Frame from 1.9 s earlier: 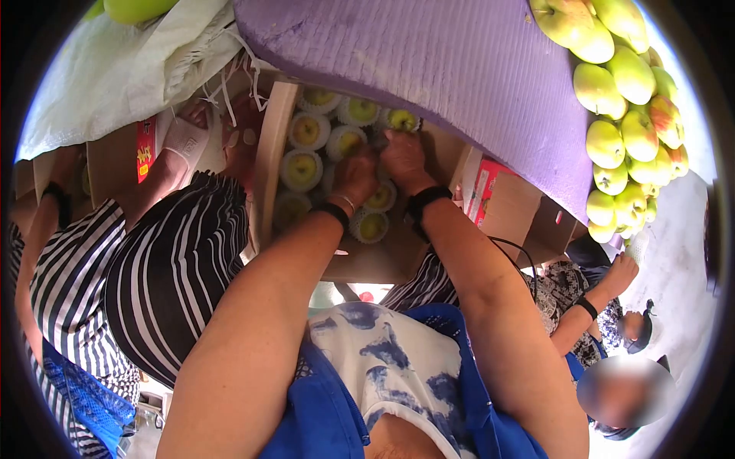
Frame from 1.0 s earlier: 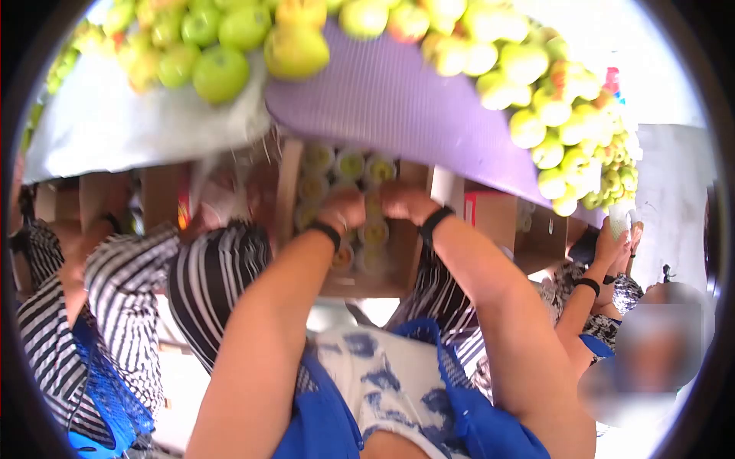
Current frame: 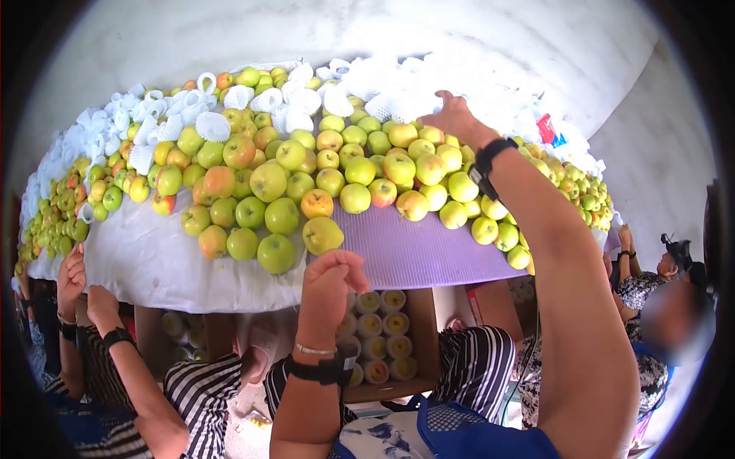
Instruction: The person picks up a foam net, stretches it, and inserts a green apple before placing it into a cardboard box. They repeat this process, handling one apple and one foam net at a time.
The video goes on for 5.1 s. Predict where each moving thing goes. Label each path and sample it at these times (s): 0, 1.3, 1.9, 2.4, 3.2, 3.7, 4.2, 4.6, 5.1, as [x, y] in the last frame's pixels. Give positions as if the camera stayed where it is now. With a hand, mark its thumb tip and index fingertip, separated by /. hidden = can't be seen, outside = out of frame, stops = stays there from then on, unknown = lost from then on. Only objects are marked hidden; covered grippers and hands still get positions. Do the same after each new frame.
white foam net sleeve: hidden [365, 103] [349, 129] [359, 153] [386, 240] [411, 253] [420, 255] [407, 260] [386, 240]
white foam net sleeve: hidden [334, 102] [320, 133] [329, 145] [336, 145] stops
left hand: [344, 264]/[357, 261] [352, 259]/[361, 261] [327, 245]/[339, 240] [328, 237]/[337, 231] [392, 244]/[382, 245] [406, 268]/[403, 261] [406, 247]/[411, 233] [404, 254]/[406, 244] [379, 242]/[379, 219]
right hand: [420, 122]/[440, 94] [380, 96]/[378, 94] [341, 116]/[339, 108] [359, 133]/[357, 129] [400, 234]/[410, 215] [430, 231]/[423, 226] [432, 223]/[427, 228] [425, 226]/[424, 234] [424, 240]/[414, 221]

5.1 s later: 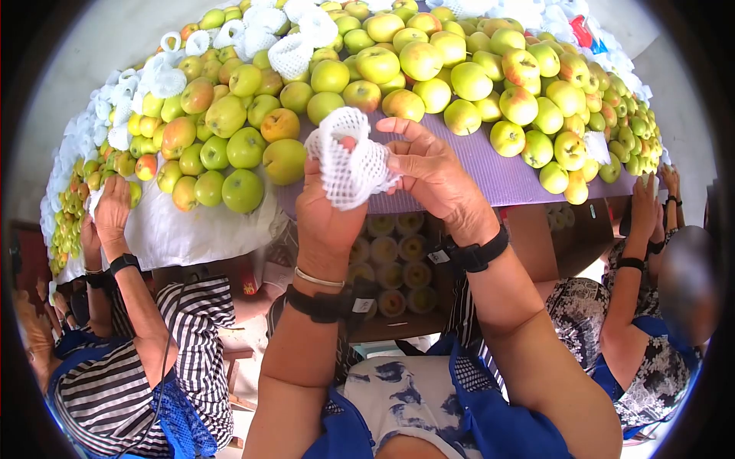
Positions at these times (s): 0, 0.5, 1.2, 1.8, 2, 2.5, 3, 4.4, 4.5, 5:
white foam net sleeve: [350, 158] [388, 147] [368, 191] [360, 201] [409, 234] [368, 227] [331, 220] [311, 175] [314, 175] [233, 165]
left hand: [329, 164]/[328, 133] [355, 171]/[358, 136] [343, 157]/[374, 154] [380, 199]/[376, 190] [419, 220]/[405, 228] [349, 292]/[364, 296] [217, 187]/[262, 218] [247, 181]/[276, 168] [257, 185]/[276, 173] [206, 199]/[212, 171]
right hand: [392, 154]/[382, 129] [379, 183]/[374, 139] [363, 225]/[354, 213] [335, 230]/[332, 214] [333, 217]/[341, 204] [330, 203]/[362, 209] [322, 231]/[330, 219] [338, 196]/[335, 203] [339, 198]/[333, 200] [359, 164]/[326, 157]

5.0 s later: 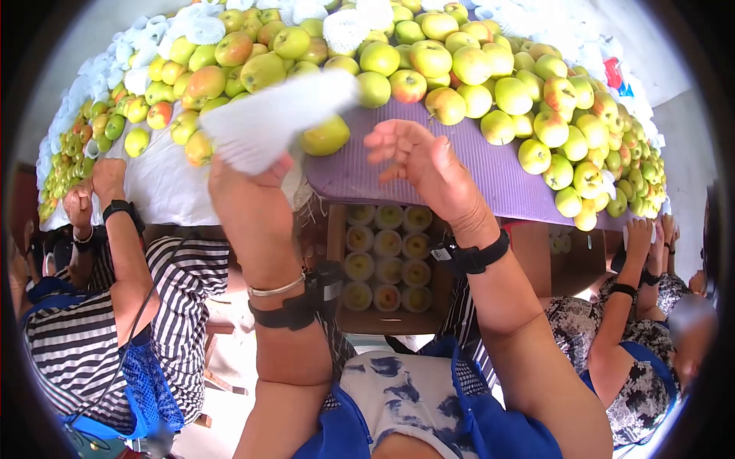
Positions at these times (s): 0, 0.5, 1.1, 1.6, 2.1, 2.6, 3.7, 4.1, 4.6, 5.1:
white foam net sleeve: [276, 118] [304, 109] [311, 110] [280, 101] [355, 121] [381, 127] [396, 121] stops
yellow-green apple: [325, 135] [325, 135] [334, 145] [388, 144] [431, 145] [439, 142] [424, 142] [399, 139] [403, 138] [426, 145]
left hand: [243, 145]/[255, 118] [276, 129]/[288, 112] [282, 120]/[302, 100] [260, 120]/[264, 111] [353, 124]/[338, 131] [386, 136]/[377, 132] [412, 166]/[391, 138] [391, 144]/[373, 114] [394, 149]/[376, 113] [383, 151]/[380, 142]
right hand: [423, 143]/[381, 131] [359, 158]/[353, 121] [355, 169]/[358, 130] [411, 159]/[383, 124] [451, 170]/[418, 120] [455, 156]/[419, 122] [404, 163]/[430, 113] [414, 152]/[429, 118] [414, 155]/[427, 116] [408, 169]/[423, 113]

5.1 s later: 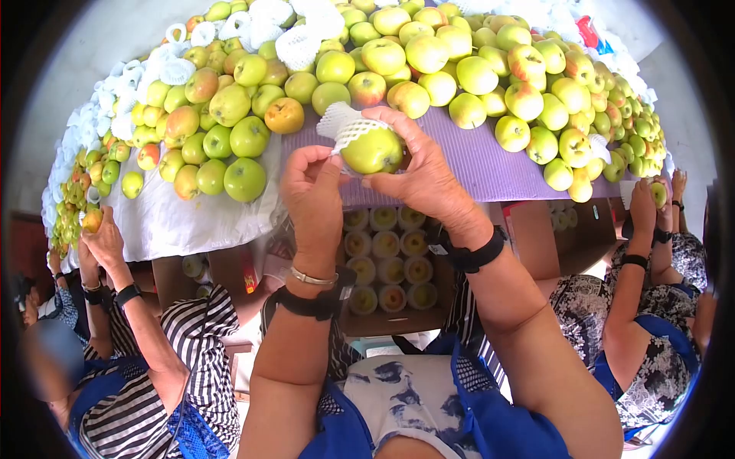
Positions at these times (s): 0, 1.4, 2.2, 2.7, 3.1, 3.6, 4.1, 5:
white foam net sleeve: [349, 126] [365, 124] [364, 121] [343, 124] [343, 125] [365, 128] [366, 130] [390, 135]
yellow-green apple: [372, 149] [372, 151] [363, 144] [343, 141] [341, 140] [357, 143] stops
left hand: [339, 161]/[335, 153] [371, 161]/[348, 131] [343, 155]/[351, 118] [313, 144]/[341, 115] [317, 148]/[347, 122] [328, 148]/[348, 123] [324, 148]/[352, 126] unknown
right hand: [363, 175]/[369, 117] [393, 141]/[390, 125] [380, 154]/[385, 125] [371, 168]/[388, 142] [361, 181]/[372, 164] [670, 158]/[677, 128] [705, 216]/[693, 140] [445, 113]/[447, 101]

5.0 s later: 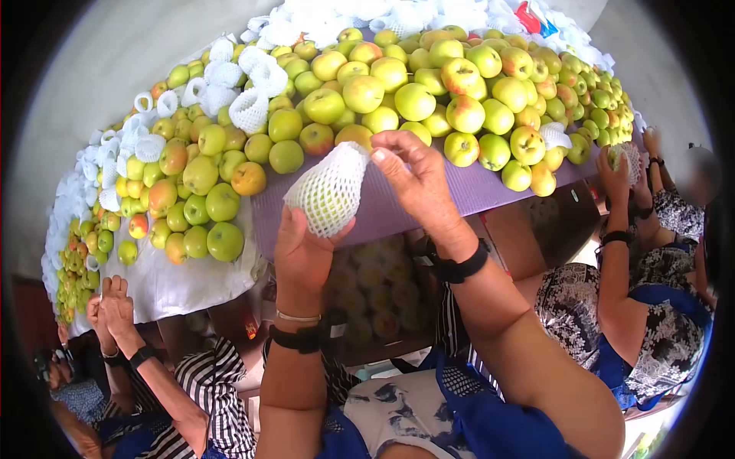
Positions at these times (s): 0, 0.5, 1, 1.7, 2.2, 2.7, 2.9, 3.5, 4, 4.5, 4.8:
white foam net sleeve: [328, 189] [313, 184] [302, 185] [288, 182] [293, 184] [297, 181] [300, 180] [283, 181] [278, 184] [289, 193] [295, 200]
yellow-green apple: [309, 200] [311, 198] [300, 198] [286, 196] [291, 199] [294, 196] [298, 195] [281, 197] [279, 199] [285, 207] [291, 209]
right hand: [372, 158]/[375, 143] [376, 160]/[407, 104] [409, 139]/[458, 82] [430, 354]/[342, 230] [340, 251]/[397, 90] [287, 410]/[227, 379] [294, 412]/[234, 395] [569, 236]/[647, 83] [630, 146]/[642, 99] [325, 176]/[334, 142] [322, 191]/[331, 170]

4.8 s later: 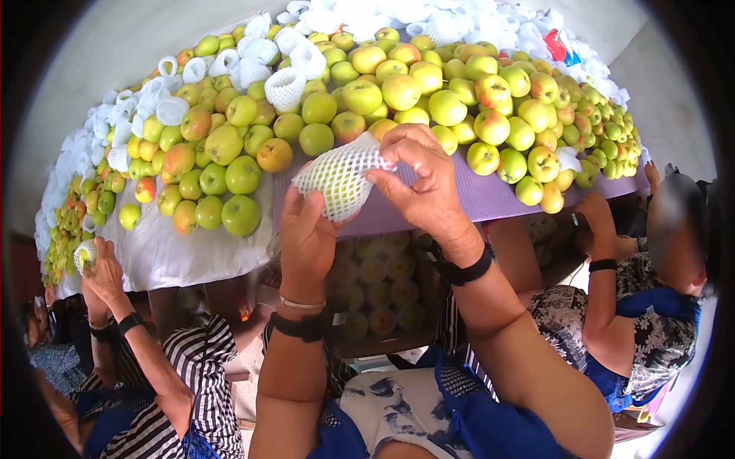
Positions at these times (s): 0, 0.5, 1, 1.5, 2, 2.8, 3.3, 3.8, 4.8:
white foam net sleeve: [341, 177] [349, 181] [337, 184] [330, 171] [325, 177] [372, 215] [338, 190] [336, 187] [440, 205]
yellow-green apple: [333, 186] [342, 188] [335, 189] [333, 169] [324, 172] [375, 217] [334, 181] [335, 173] [447, 201]
left hand: [314, 190]/[318, 164] [327, 194]/[333, 168] [343, 196]/[338, 175] [303, 190]/[325, 166] [286, 183]/[317, 158] [329, 199]/[364, 196] [290, 188]/[325, 164] [298, 188]/[330, 163] [272, 196]/[324, 189]
right hand: [371, 173]/[385, 153] [358, 179]/[366, 153] [358, 186]/[351, 172] [339, 212]/[331, 197] [344, 213]/[334, 194] [374, 159]/[366, 167] [368, 164]/[361, 157] [338, 214]/[349, 138] [454, 223]/[435, 160]

